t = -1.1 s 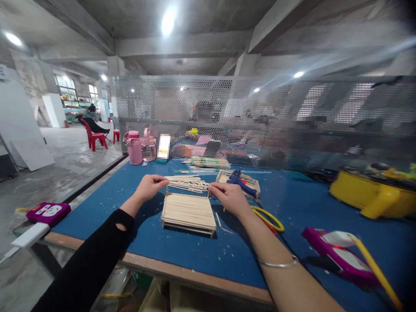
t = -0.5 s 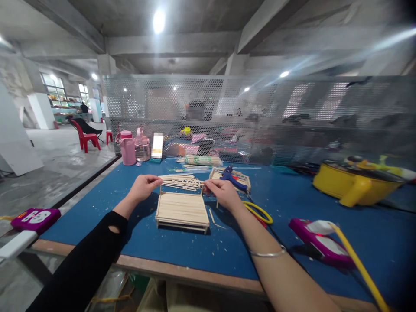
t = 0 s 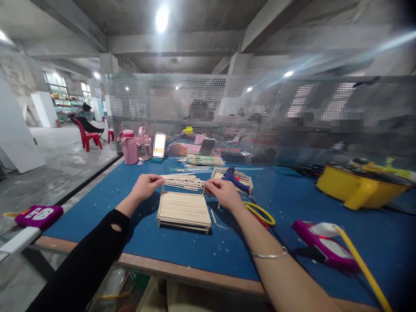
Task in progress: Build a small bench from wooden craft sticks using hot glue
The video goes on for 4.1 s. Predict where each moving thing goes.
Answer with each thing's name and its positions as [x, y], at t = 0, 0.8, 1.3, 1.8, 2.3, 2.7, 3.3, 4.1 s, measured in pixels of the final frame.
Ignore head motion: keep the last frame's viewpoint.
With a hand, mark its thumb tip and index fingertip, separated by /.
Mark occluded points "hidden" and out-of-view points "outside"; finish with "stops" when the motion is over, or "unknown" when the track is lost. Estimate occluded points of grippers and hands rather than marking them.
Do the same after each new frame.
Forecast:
thin wooden craft stick: [184, 181] [184, 181] [184, 181] [184, 182] [173, 174] [164, 168] [153, 160] [154, 163]
blue hot glue gun: [233, 179] [233, 179] [233, 179] [233, 179] [233, 179] [233, 179] [232, 178] [248, 162]
left hand: [164, 180]/[164, 182] [165, 180]/[165, 182] [164, 180]/[165, 182] [149, 166]/[151, 167] [175, 179]/[179, 174] [181, 178]/[185, 184] [153, 164]/[152, 173] [154, 169]/[155, 177]
right hand: [205, 182]/[205, 190] [205, 183]/[205, 190] [204, 184]/[201, 185] [204, 183]/[201, 185] [205, 183]/[201, 185] [210, 179]/[207, 177] [236, 187]/[233, 178] [239, 167]/[241, 173]

